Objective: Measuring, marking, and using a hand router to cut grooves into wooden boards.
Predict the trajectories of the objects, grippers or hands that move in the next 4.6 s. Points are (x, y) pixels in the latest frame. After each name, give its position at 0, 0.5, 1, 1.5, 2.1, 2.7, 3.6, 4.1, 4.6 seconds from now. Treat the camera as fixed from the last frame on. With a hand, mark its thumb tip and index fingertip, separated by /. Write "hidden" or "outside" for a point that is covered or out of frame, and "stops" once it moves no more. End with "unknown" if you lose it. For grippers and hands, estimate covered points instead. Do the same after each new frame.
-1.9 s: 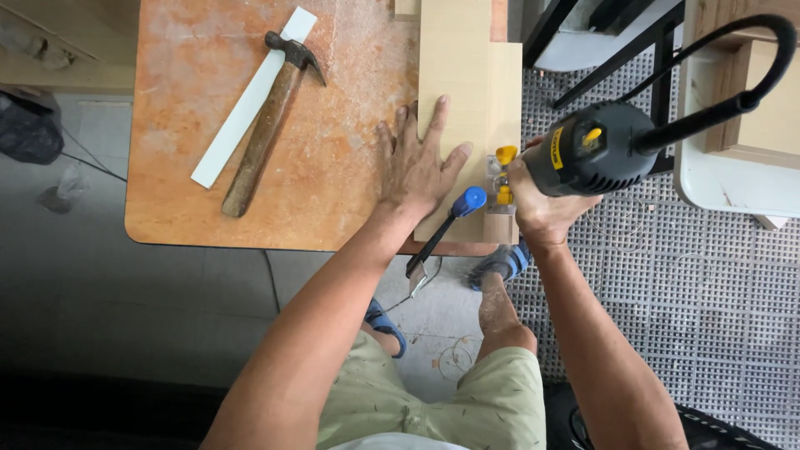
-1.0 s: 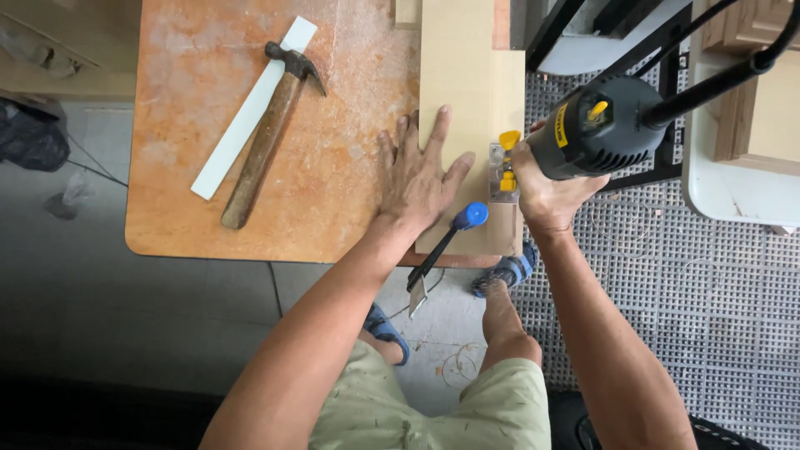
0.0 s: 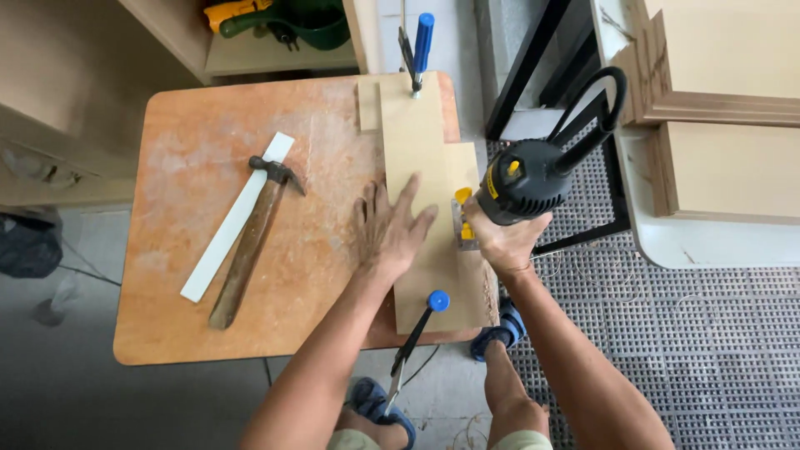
gray and yellow trim router: (515, 188) (515, 168) (512, 156) (512, 145) (513, 129) (514, 118) (511, 102) (511, 90) (512, 79)
left hand: (437, 214)/(415, 175) (436, 195)/(420, 164) (437, 195)/(420, 164) stops
right hand: (472, 197)/(481, 192) (472, 179)/(481, 171) (468, 170)/(473, 169) (469, 162)/(476, 155) (467, 151)/(473, 145) (468, 138)/(476, 131) (467, 123)/(475, 117) (465, 115)/(475, 109) (465, 105)/(476, 96)

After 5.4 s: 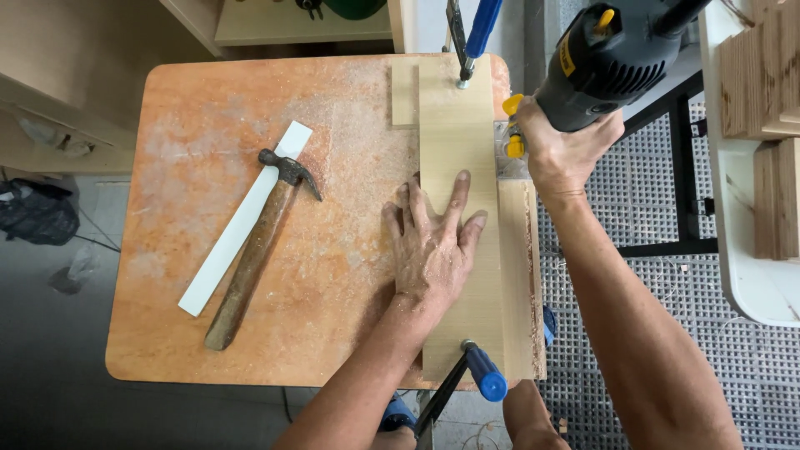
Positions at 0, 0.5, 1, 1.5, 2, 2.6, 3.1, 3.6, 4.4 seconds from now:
gray and yellow trim router: (595, 72) (610, 44) (751, 35) outside outside outside outside (201, 146) (141, 188)
left hand: (482, 220)/(464, 173) (483, 223)/(466, 175) outside outside outside/(795, 169) outside outside (114, 416)/(133, 408) (193, 324)/(202, 337)
right hand: (527, 103)/(540, 100) (542, 73)/(566, 65) (643, 94)/(659, 62) (751, 76)/(761, 49) outside/(781, 148) outside outside (284, 215)/(198, 108) (166, 188)/(127, 200)

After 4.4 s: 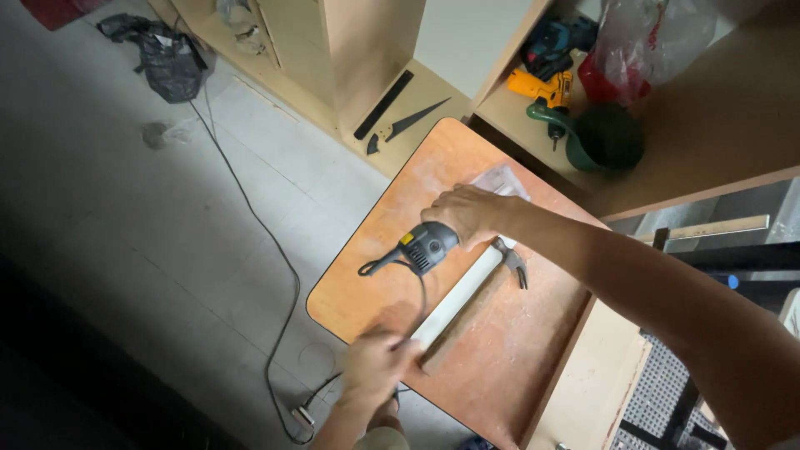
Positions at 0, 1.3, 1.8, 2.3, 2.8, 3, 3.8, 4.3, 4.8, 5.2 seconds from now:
gray and yellow trim router: (450, 230) (462, 229) (470, 219) stops
thin white strip: (460, 292) (460, 292) (493, 275) (479, 270) (492, 299) (495, 327) outside outside (605, 438) (620, 383)
wooden-handled claw hammer: (472, 305) (472, 305) (500, 297) (494, 298) (506, 303) stops
left hand: (419, 344)/(407, 350) (431, 329)/(422, 273) (461, 349)/(467, 325) (481, 346)/(450, 304) (478, 339)/(466, 336) (495, 380)/(480, 385) (578, 404)/(610, 358) (565, 402)/(604, 354) stops
right hand: (469, 246)/(433, 228) (467, 224)/(447, 210) (686, 407)/(682, 372) outside outside outside outside outside outside (607, 410)/(612, 415)

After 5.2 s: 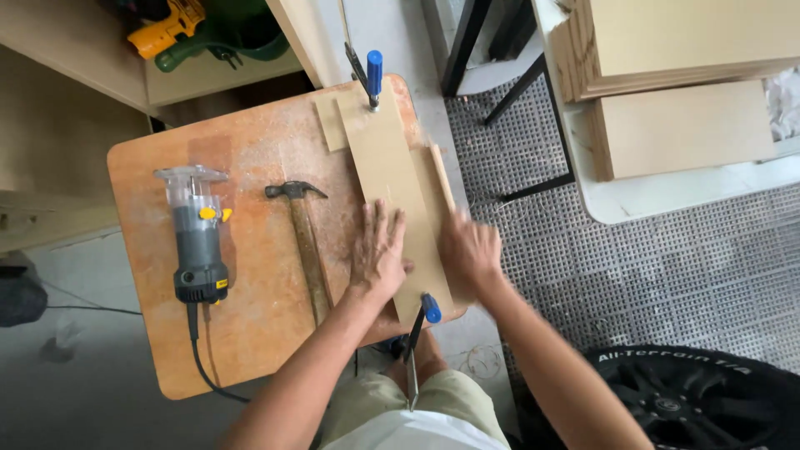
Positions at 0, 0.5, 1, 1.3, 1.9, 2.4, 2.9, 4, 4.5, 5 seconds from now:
thin white strip: (448, 200) (453, 206) (536, 308) (471, 232) (446, 227) (458, 223) (299, 242) (227, 297) stops
blue-handled F-clamp: (418, 330) (418, 330) (418, 330) (418, 330) (418, 330) (418, 330) (418, 330) (411, 345) (431, 374) (435, 363)
left hand: (409, 265)/(398, 209) (411, 263)/(400, 206) (413, 269)/(401, 211) (391, 271)/(378, 232) (328, 416)/(320, 396) (335, 402)/(329, 381) (335, 294)/(330, 263) (417, 352)/(411, 340) (435, 371)/(429, 360) (419, 381)/(416, 368)
right hand: (451, 233)/(461, 229) (450, 218)/(462, 210) (534, 332)/(537, 327) (473, 233)/(484, 242) (448, 221)/(456, 228) (454, 215)/(466, 221) (362, 273)/(380, 262) (440, 309)/(431, 301) (439, 349)/(420, 343) (406, 259)/(408, 255)

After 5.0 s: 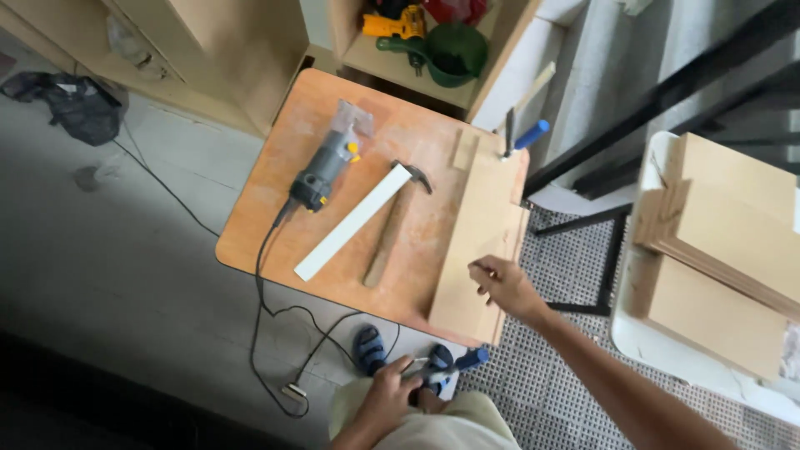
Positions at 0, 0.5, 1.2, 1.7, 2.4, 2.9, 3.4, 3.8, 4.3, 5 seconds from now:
blue-handled F-clamp: (440, 370) (377, 224) (366, 230) stops
blue-handled F-clamp: (519, 130) (519, 130) (497, 135) (497, 130) (509, 132) (513, 135) (515, 132) (520, 139) (535, 171) (506, 139)
left hand: (415, 378)/(417, 367) (369, 206)/(366, 215) (491, 170)/(488, 165) (501, 157)/(481, 131) (512, 160)/(491, 136) (513, 163)/(498, 145) (507, 158)/(496, 136) (513, 163)/(508, 154) (541, 162)/(538, 149) (510, 123)/(514, 127)
right hand: (473, 273)/(471, 273) (447, 281)/(445, 277) (499, 153)/(522, 160) (519, 147)/(504, 143) (525, 150)/(510, 145) (531, 158)/(536, 131) (524, 151)/(519, 144) (529, 146)/(519, 124) (518, 203)/(510, 195) (574, 201)/(565, 218)

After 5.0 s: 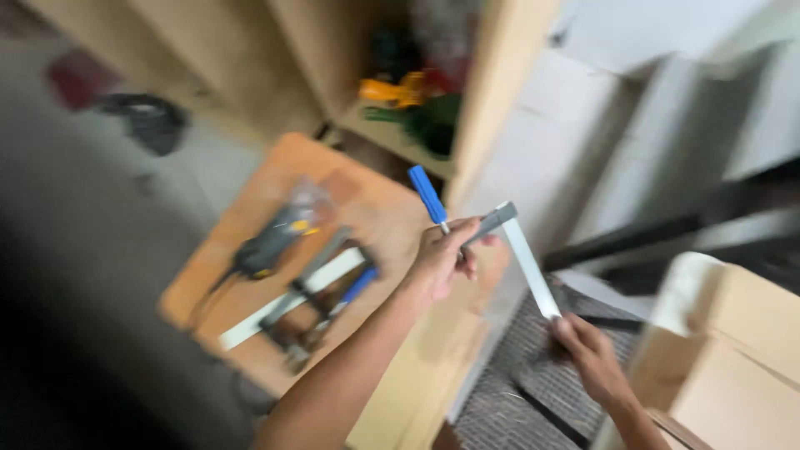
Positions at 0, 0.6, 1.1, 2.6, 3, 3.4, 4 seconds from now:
thin white strip: (290, 300) (290, 300) (290, 300) (290, 300) (290, 300) (290, 300) (333, 283)
blue-handled F-clamp: (494, 225) (368, 246) (333, 240) (327, 245) stops
grooved wooden board: (450, 381) (450, 381) (450, 381) (453, 376) (456, 380) (318, 307) (83, 376)
left hand: (472, 222)/(485, 223) (362, 237)/(366, 239) (311, 221)/(309, 194) (448, 419)/(449, 380) (413, 419)/(423, 393) (280, 371)/(279, 360) (40, 402)/(53, 364)
right hand: (560, 323)/(549, 337) (384, 281)/(379, 283) (338, 268)/(339, 266) (501, 435)/(502, 406) (509, 411)/(518, 379) (378, 339)/(374, 311) (286, 338)/(261, 310)

